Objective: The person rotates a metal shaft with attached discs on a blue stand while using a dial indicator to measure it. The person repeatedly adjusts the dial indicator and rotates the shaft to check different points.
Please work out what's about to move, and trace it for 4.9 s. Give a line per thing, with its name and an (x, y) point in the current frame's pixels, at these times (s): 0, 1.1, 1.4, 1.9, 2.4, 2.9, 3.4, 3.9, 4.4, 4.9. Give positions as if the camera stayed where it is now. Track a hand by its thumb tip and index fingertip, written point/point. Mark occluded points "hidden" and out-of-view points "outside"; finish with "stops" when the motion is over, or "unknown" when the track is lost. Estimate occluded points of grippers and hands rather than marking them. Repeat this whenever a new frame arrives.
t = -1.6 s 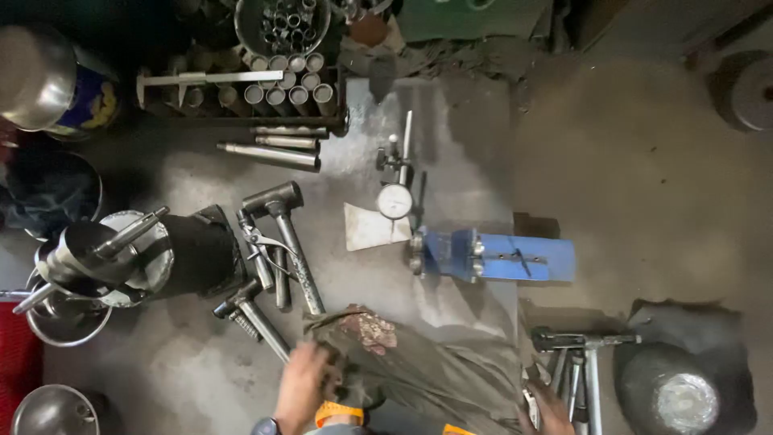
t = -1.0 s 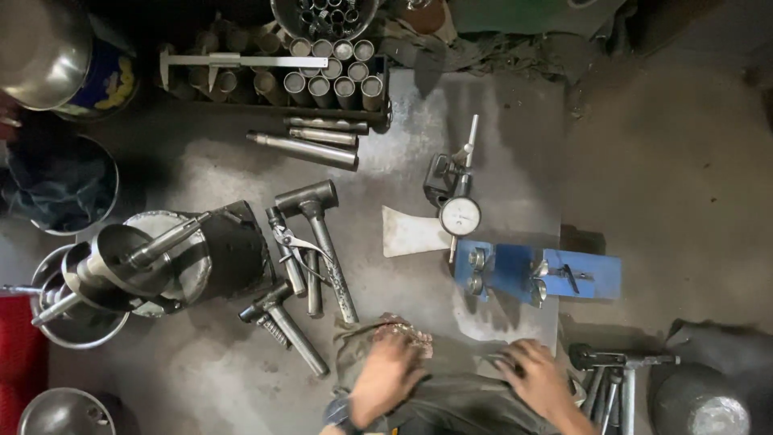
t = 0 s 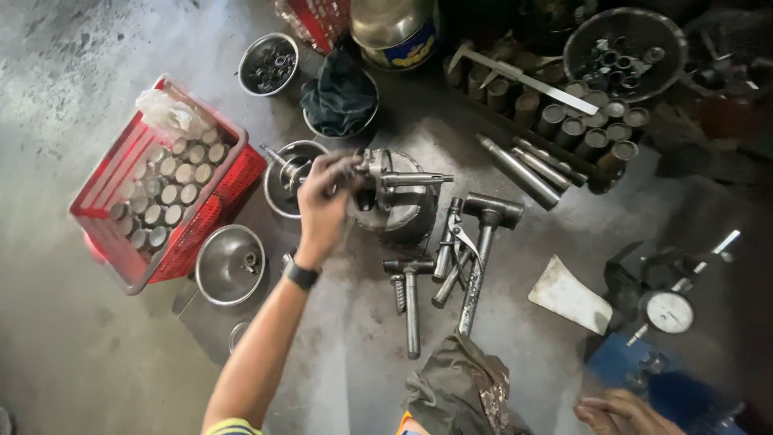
steel crankshaft with discs: (367, 179) (736, 402) (704, 381) (663, 359) (621, 369) (648, 379) (649, 377) (629, 352) (630, 356) (631, 363)
left hand: (358, 182)/(357, 162) outside (763, 405)/(772, 389) (732, 425)/(761, 419) (590, 434)/(614, 427) (622, 346)/(628, 333) (630, 345)/(636, 336) (622, 330)/(628, 323) (628, 323)/(637, 323) (622, 327)/(627, 328)
right hand: (611, 421)/(607, 404) outside (771, 434)/(757, 423) (746, 424)/(733, 413) (675, 424)/(669, 421) (680, 407)/(695, 396) (662, 403)/(682, 392) (717, 432)/(723, 405) (646, 396)/(681, 357) (628, 374)/(647, 350)

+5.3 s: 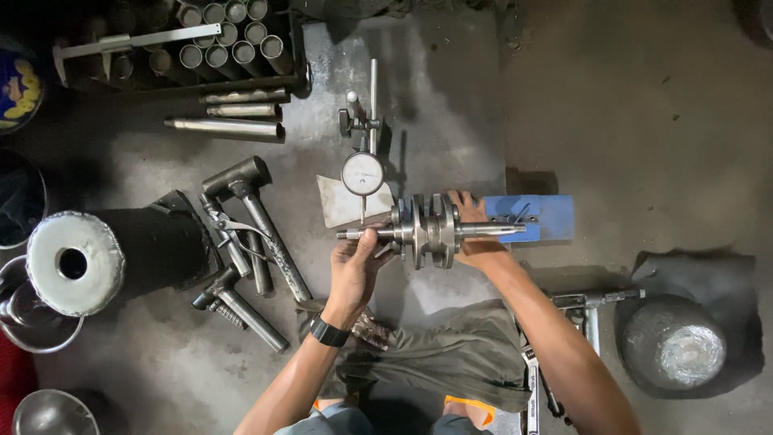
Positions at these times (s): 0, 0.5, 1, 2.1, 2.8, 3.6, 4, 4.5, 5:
steel crankshaft with discs: (432, 231) (432, 231) (434, 231) (428, 224) (438, 230) (450, 232) (451, 232) (431, 228) (429, 228)
left hand: (368, 233)/(381, 225) (371, 235)/(383, 228) (368, 234)/(382, 226) (365, 228)/(381, 217) (368, 234)/(382, 227) (379, 238)/(390, 228) (396, 251)/(397, 229) (372, 236)/(380, 226) (375, 235)/(383, 224)
right hand: (443, 242)/(441, 201) (443, 235)/(437, 204) (441, 233)/(438, 201) (436, 236)/(437, 197) (509, 214)/(501, 238) (508, 226)/(508, 236) (512, 227)/(510, 235) (442, 239)/(445, 202) (443, 235)/(441, 199)

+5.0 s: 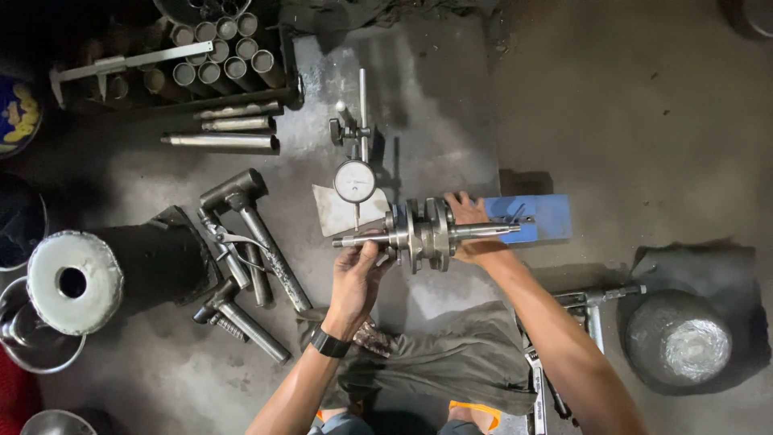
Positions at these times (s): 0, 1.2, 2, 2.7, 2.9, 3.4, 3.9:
steel crankshaft with discs: (426, 234) (428, 235) (441, 246) stops
left hand: (371, 244)/(379, 232) (373, 252)/(373, 229) (405, 274)/(405, 258) (383, 260)/(390, 243) stops
right hand: (441, 241)/(438, 205) (490, 224)/(484, 197) (507, 247)/(506, 250) (509, 230)/(508, 217) (534, 220)/(519, 231) (507, 249)/(509, 242) (509, 244)/(507, 239)

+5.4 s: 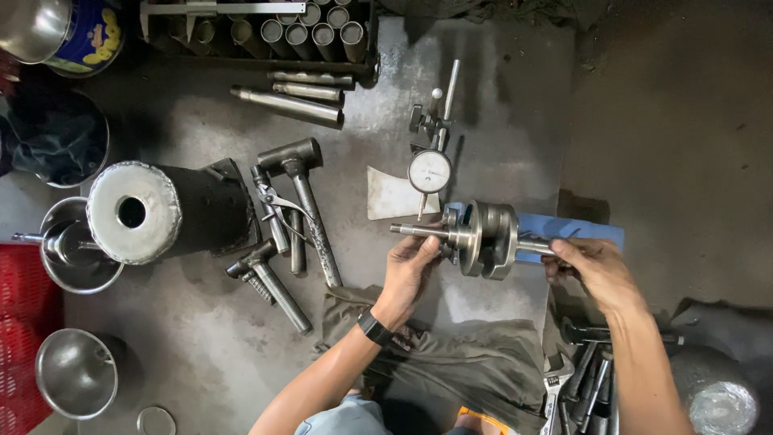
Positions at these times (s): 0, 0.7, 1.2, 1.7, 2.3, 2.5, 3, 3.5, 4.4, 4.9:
left hand: (434, 241)/(441, 227) (432, 239)/(438, 226) (432, 242)/(440, 233) (427, 241)/(433, 232) (430, 242)/(436, 232) (427, 242)/(431, 232) (448, 266)/(444, 243) (445, 263)/(445, 244) (436, 245)/(442, 234) (435, 241)/(442, 234)
right hand: (555, 246)/(552, 258) (563, 248)/(556, 249) (553, 261)/(555, 245) (480, 251)/(481, 213) (489, 254)/(489, 212) (533, 234)/(536, 219) (560, 255)/(557, 259) (551, 272)/(556, 244) (561, 264)/(562, 251) (485, 257)/(492, 222)

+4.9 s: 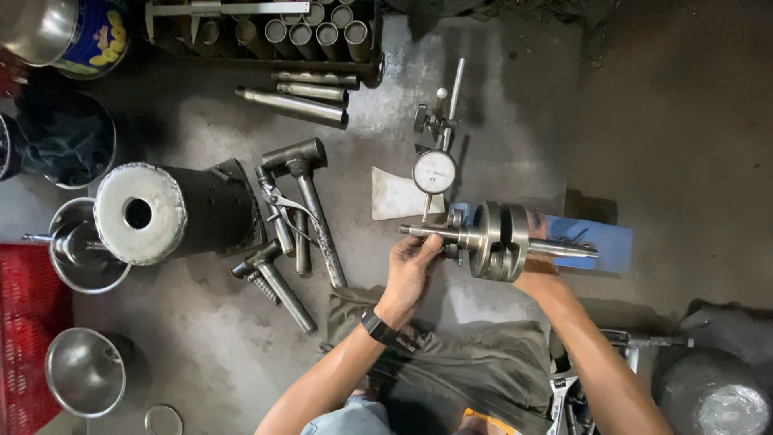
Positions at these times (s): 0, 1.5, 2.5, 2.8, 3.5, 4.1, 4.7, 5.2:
steel crankshaft with discs: (499, 242) (479, 236) (474, 238) (475, 237) (483, 240) (482, 240) (474, 240) (473, 239)
left hand: (436, 239)/(443, 232) (420, 236)/(426, 228) (420, 244)/(422, 220) (436, 259)/(429, 230) (444, 262)/(436, 235) (444, 261)/(436, 237) (439, 260)/(431, 235) (438, 260)/(428, 236)
right hand: (488, 255)/(495, 219) (515, 240)/(517, 215) (540, 255)/(542, 243) (555, 237)/(540, 245) (556, 246)/(546, 243) (545, 261)/(545, 234) (537, 260)/(542, 235) (536, 254)/(536, 245)

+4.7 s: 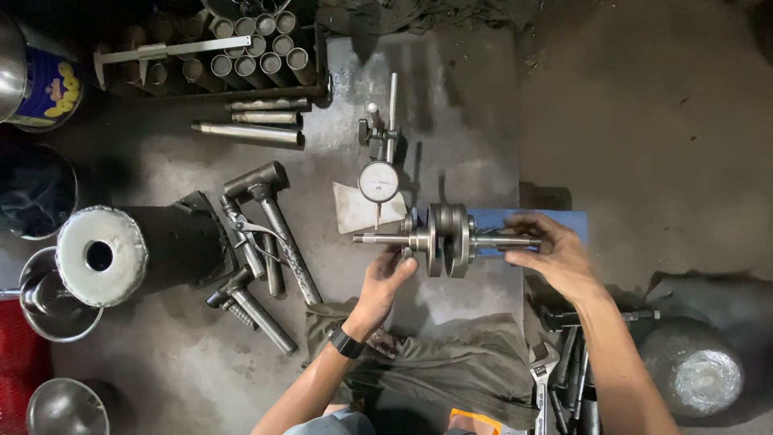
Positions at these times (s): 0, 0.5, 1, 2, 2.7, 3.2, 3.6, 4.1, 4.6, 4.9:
left hand: (411, 264)/(406, 241) (410, 264)/(404, 242) (411, 265)/(405, 240) (413, 266)/(408, 243) (415, 267)/(408, 246) (397, 262)/(402, 245) (385, 271)/(386, 251) (383, 273)/(385, 252) (381, 268)/(383, 249) (357, 226)/(353, 208)
right hand: (507, 254)/(510, 230) (506, 249)/(506, 240) (514, 231)/(507, 248) (509, 258)/(512, 240) (510, 264)/(514, 240) (519, 240)/(513, 254) (492, 259)/(500, 216) (503, 232)/(482, 217) (477, 238)/(480, 219) (538, 246)/(538, 222)

